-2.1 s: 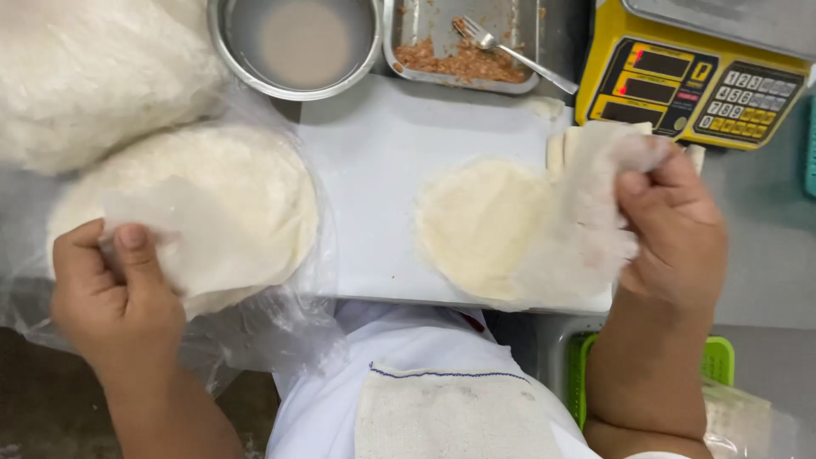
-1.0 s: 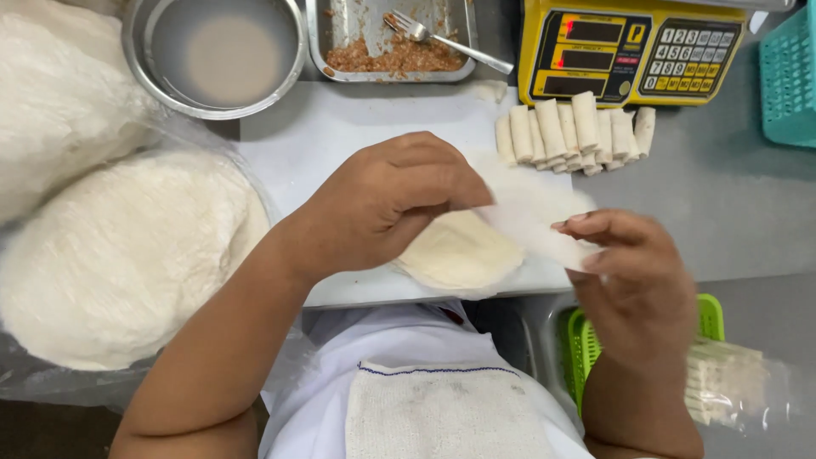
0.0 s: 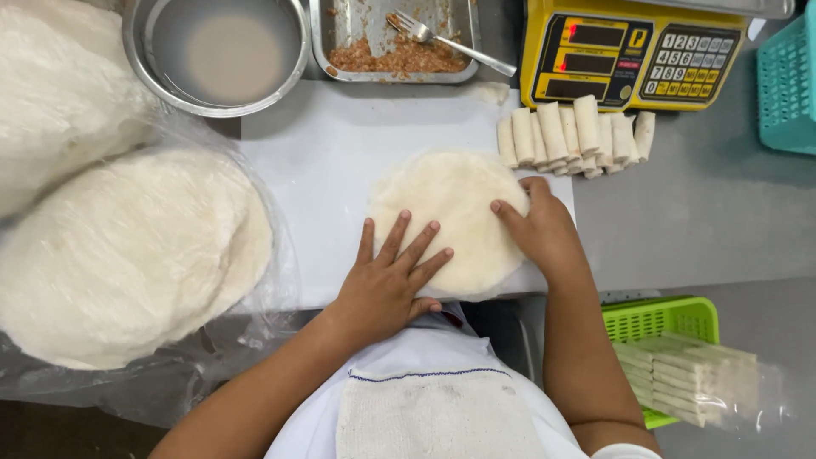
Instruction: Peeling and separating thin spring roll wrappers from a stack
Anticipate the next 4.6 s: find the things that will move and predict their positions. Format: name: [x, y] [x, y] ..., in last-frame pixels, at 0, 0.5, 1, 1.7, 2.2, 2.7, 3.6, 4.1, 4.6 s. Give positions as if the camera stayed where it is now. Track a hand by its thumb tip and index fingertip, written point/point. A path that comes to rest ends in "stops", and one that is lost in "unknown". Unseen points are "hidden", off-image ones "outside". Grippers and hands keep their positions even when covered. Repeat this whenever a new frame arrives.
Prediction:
pile of loose round wrappers: [450, 223] [538, 242] [578, 238] [574, 257] stops
clear plastic bag of wrappers: [134, 259] [134, 259] [134, 259] [151, 268] [157, 264] [148, 265] [133, 262] [126, 262] [120, 271]
small stack of stuck-together wrappers: hidden hidden hidden hidden hidden [181, 276] [142, 306] [110, 268] [62, 286]
left hand: [443, 309]/[451, 252] [407, 305]/[405, 252] [137, 278]/[79, 254] [171, 384]/[166, 375] [182, 319]/[183, 309] [170, 348]/[134, 292] [79, 287]/[103, 269] [183, 331]/[151, 291] [170, 381]/[159, 340]
right hand: [496, 204]/[520, 190] [590, 223]/[603, 208] [595, 184]/[617, 157] [242, 409]/[224, 412] [246, 250]/[252, 250] [202, 235]/[190, 232] [146, 278]/[137, 255] [112, 217]/[110, 198] [157, 285]/[105, 286]

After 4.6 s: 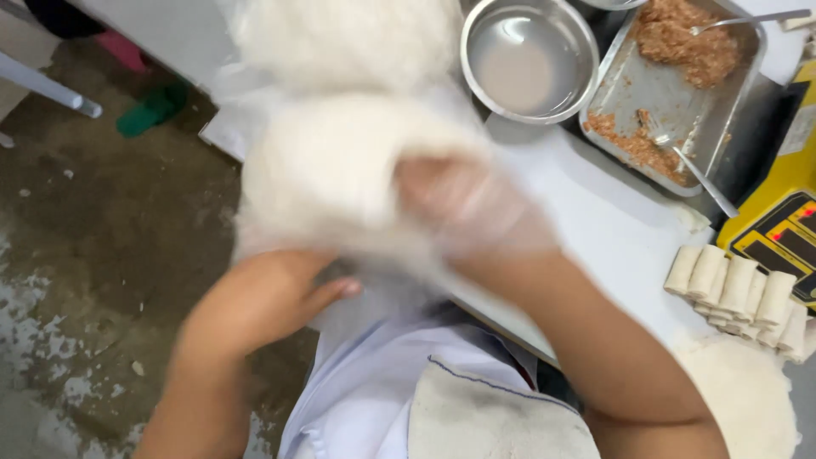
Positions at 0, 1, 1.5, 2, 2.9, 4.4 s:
small stack of stuck-together wrappers: [376, 172] [410, 211] [423, 195] [428, 190] [453, 252] [500, 242]
thin round spring roll wrapper: hidden hidden hidden [426, 188] [477, 227] [733, 405]
left hand: [349, 283]/[349, 246] [369, 311]/[374, 296] [386, 238]/[364, 195] [411, 267]/[374, 205] [391, 253]/[383, 176] [449, 265]/[450, 242]
right hand: [426, 211]/[404, 190] [439, 270]/[418, 252] [435, 273]/[429, 255] [422, 260]/[418, 250] [534, 200]/[530, 185] outside

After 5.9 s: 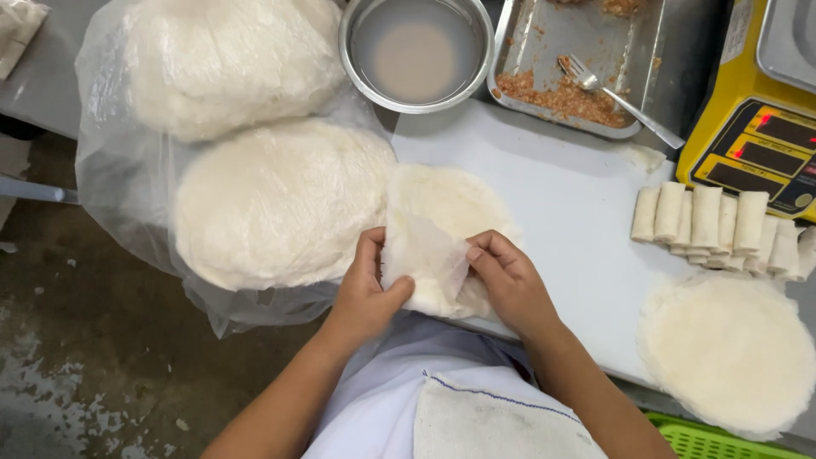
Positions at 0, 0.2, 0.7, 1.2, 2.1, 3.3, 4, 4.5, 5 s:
small stack of stuck-together wrappers: [453, 229] [457, 235] [444, 285] [438, 286] [405, 217] [406, 221] [427, 207] stops
thin round spring roll wrapper: [431, 249] [433, 237] [435, 265] [428, 262] [771, 330] [722, 351] stops
left hand: [407, 280]/[394, 235] [413, 291]/[409, 251] [408, 296]/[411, 249] [402, 246]/[408, 230] [375, 236]/[357, 191] [340, 225]/[337, 200] [392, 258]/[375, 218] [407, 277]/[378, 215] [406, 268]/[377, 209]
right hand: [469, 252]/[461, 253] [438, 269]/[446, 242] [434, 242]/[433, 234] [437, 230]/[448, 204] outside [456, 287]/[451, 255] [427, 286]/[425, 262] [407, 273]/[404, 261] [418, 255]/[409, 258]

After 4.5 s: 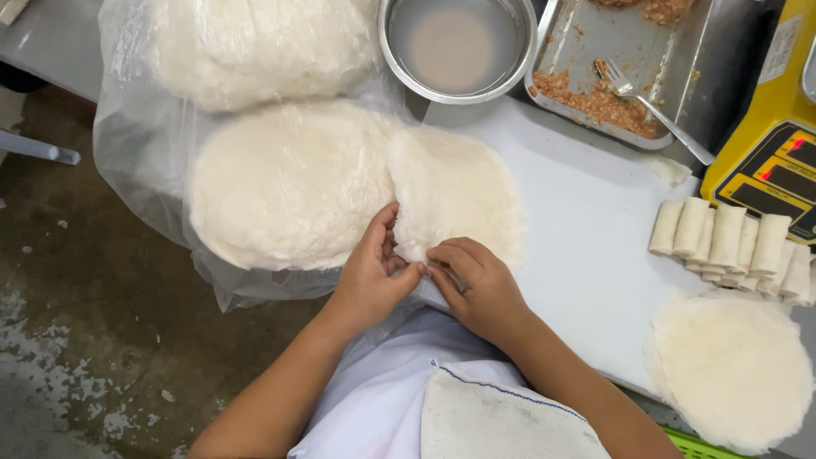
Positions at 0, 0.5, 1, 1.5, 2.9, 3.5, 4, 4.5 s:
small stack of stuck-together wrappers: [456, 201] [454, 199] [447, 195] [449, 193] [453, 197] [439, 267] [433, 248] [439, 223]
thin round spring roll wrapper: hidden [449, 203] [442, 200] [430, 203] [420, 209] [437, 244] [471, 245] [783, 363]
left hand: [424, 271]/[398, 206] [425, 263]/[398, 200] [416, 254]/[394, 205] [424, 272]/[414, 245] [385, 231]/[384, 216] [389, 268]/[400, 239] [385, 207]/[394, 178] [414, 205]/[419, 168]
right hand: [426, 268]/[424, 255] [439, 250]/[429, 253] [435, 267]/[435, 261] [412, 251]/[430, 236] [432, 231]/[438, 237] [459, 203]/[458, 198] [521, 202]/[518, 193] [786, 358]/[779, 336]

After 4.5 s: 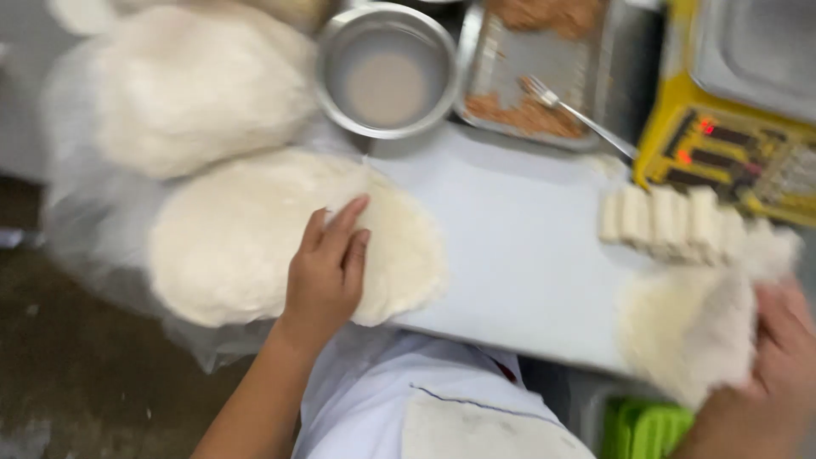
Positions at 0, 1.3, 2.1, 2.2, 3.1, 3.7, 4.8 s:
small stack of stuck-together wrappers: [389, 249] [451, 250] [436, 254] [436, 263] [408, 281] [432, 254] [444, 226]
thin round spring roll wrapper: [727, 325] [707, 349] [707, 349] [707, 349] [707, 349] hidden hidden
thin round spring roll wrapper: hidden [455, 249] [428, 254] [428, 262] [443, 264] [768, 346] [694, 342]
left hand: [362, 237]/[361, 201] [419, 311]/[389, 243] [396, 299]/[372, 238] [401, 302]/[379, 238] [383, 255]/[384, 227] [400, 245]/[405, 221] [413, 298]/[378, 233]
right hand: [725, 321]/[716, 300] [473, 320]/[466, 297] [490, 241]/[480, 242] [462, 263]/[460, 237] [472, 237]/[457, 225] [795, 318]/[807, 277] [424, 302]/[425, 283]

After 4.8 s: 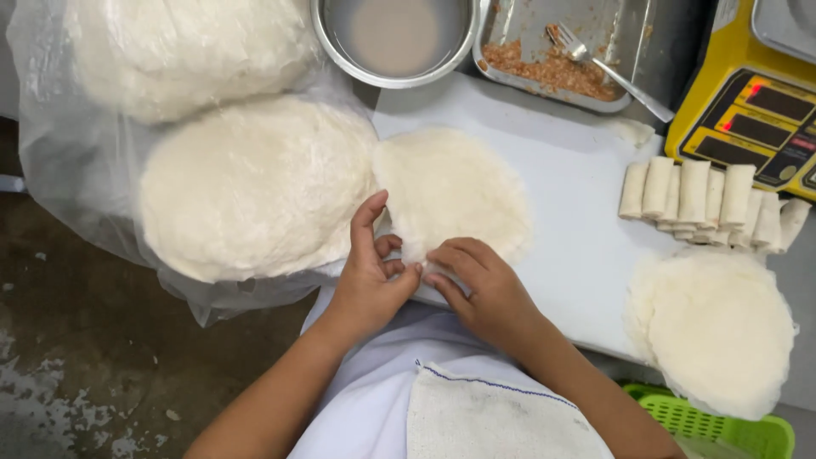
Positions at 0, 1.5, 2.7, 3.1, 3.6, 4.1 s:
small stack of stuck-together wrappers: [453, 195] [434, 185] [428, 197] [423, 196] stops
thin round spring roll wrapper: [449, 198] [424, 192] [403, 214] stops
left hand: [414, 270]/[381, 199] [423, 267]/[370, 189] [394, 256]/[391, 221] [403, 259]/[393, 234] [392, 250]/[380, 251] [395, 263]/[382, 262]
right hand: [427, 276]/[429, 255] [421, 248]/[411, 252] [422, 253]/[413, 246] [406, 247]/[402, 246] [417, 238]/[409, 240] [417, 232]/[413, 233]

